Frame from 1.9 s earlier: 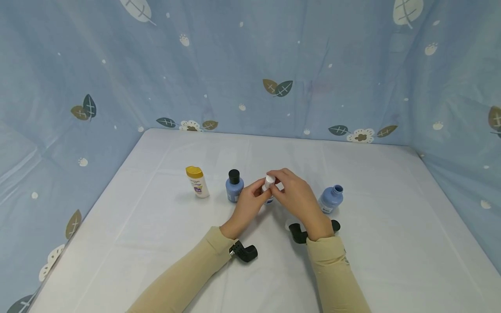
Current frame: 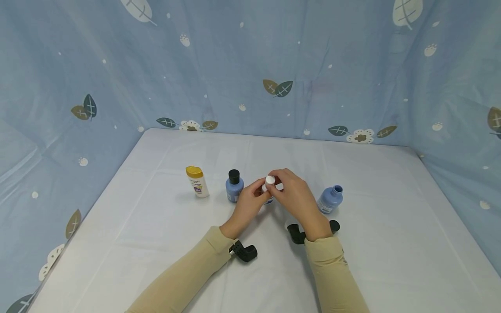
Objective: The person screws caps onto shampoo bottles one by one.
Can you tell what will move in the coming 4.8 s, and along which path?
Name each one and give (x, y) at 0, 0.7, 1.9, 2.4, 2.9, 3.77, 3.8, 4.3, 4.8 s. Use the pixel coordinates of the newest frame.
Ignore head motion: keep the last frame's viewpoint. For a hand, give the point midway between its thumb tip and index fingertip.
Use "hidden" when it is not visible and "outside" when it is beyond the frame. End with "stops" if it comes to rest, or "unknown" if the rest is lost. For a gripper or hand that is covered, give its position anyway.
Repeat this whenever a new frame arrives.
white bottle cap: (289, 223) (289, 223) (289, 223) (289, 223) (289, 223) (292, 222) (292, 222) (294, 221) (301, 210)
left hand: (271, 186) (271, 185) (273, 171) (297, 185) (301, 182) (303, 189) stops
right hand: (267, 183) (267, 181) (287, 180) (290, 210) (287, 226) (287, 225) (287, 225) (292, 220) (300, 211)

